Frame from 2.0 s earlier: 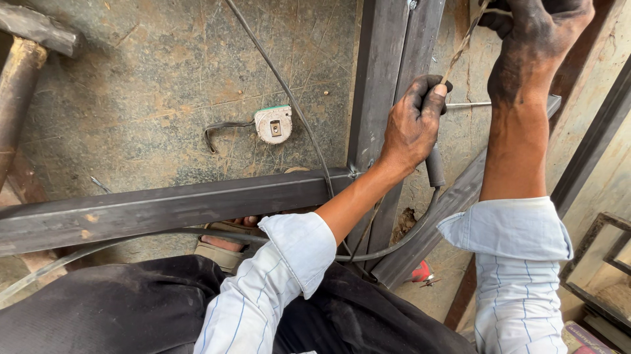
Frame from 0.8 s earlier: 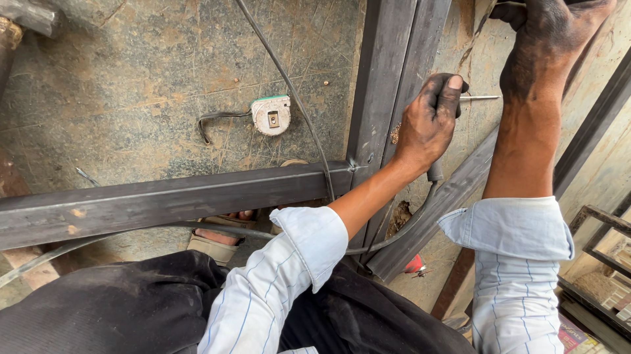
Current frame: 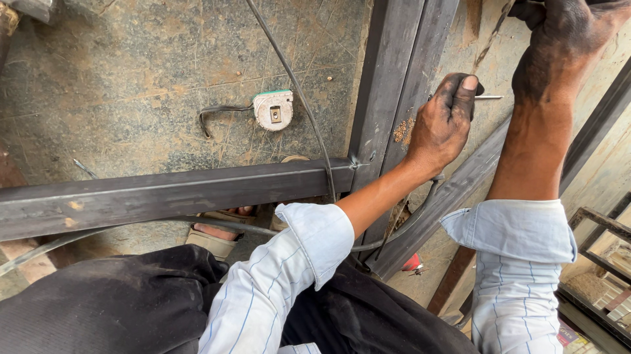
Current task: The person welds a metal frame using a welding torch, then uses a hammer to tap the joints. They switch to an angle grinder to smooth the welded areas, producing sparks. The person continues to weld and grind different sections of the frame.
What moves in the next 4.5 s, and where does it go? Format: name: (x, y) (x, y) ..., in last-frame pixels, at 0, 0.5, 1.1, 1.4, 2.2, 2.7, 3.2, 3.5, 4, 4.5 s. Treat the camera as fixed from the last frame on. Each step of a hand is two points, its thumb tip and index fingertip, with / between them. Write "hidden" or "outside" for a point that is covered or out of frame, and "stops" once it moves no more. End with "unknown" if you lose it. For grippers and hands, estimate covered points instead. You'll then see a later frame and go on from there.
thin twisted metal rod with a small end piece: (478, 62) (477, 63) (477, 62) (474, 62) (470, 57) stops
black welding electrode holder with electrode: (438, 178) (438, 178) (438, 178) (438, 178) (438, 178) (438, 174) (519, 145) (555, 157) (545, 129) (536, 140)
left hand: (472, 78)/(473, 90) (472, 80)/(472, 94) (471, 77)/(472, 92) (468, 78)/(468, 91) (465, 74)/(463, 82) stops
right hand: outside outside/(550, 7) outside/(544, 5) outside outside (427, 131)/(438, 117) (525, 131)/(533, 119) (588, 153)/(555, 138) (572, 114)/(545, 103) (559, 138)/(536, 123)

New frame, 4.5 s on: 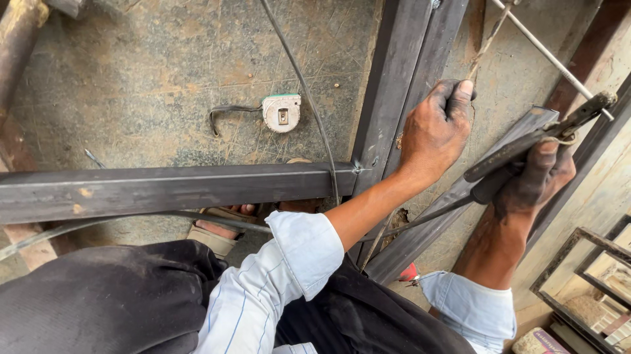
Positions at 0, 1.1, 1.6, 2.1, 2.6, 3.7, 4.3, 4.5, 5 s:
thin twisted metal rod with a small end piece: (473, 68) (478, 69) (479, 69) (480, 70) (477, 77) (415, 116) (458, 115) (474, 86) (467, 62)
black welding electrode holder with electrode: (532, 149) (472, 234) (469, 227) (468, 220) (535, 246) (546, 229) (578, 276) (577, 274) (581, 261)
left hand: (469, 83)/(465, 96) (474, 84)/(475, 97) (475, 85)/(477, 97) (475, 87)/(479, 99) (468, 101)/(472, 109) (413, 128)/(412, 141) (451, 131)/(446, 141) (468, 104)/(465, 116) (463, 76)/(462, 88)
right hand: (555, 150)/(533, 137) (443, 235)/(503, 215) (437, 230)/(493, 212) (435, 221)/(488, 204) (510, 239)/(543, 213) (529, 246)/(515, 215) (541, 298)/(573, 249) (605, 288)/(568, 257) (630, 281)/(579, 254)

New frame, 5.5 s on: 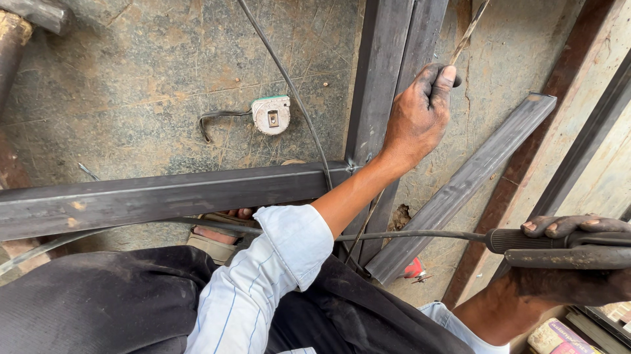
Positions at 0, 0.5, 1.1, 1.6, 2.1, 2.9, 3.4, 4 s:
black welding electrode holder with electrode: (585, 249) (584, 248) (582, 248) (581, 264) (548, 274) (466, 222) (466, 217) (473, 221)
left hand: (453, 69)/(453, 78) (452, 70)/(453, 77) (451, 71)/(452, 82) (452, 72)/(458, 91) stops
right hand: outside/(588, 240) outside/(589, 236) outside/(580, 237) (611, 292)/(573, 240) (587, 304)/(550, 240) (430, 225)/(501, 195) (430, 216)/(485, 198) (434, 223)/(491, 205)

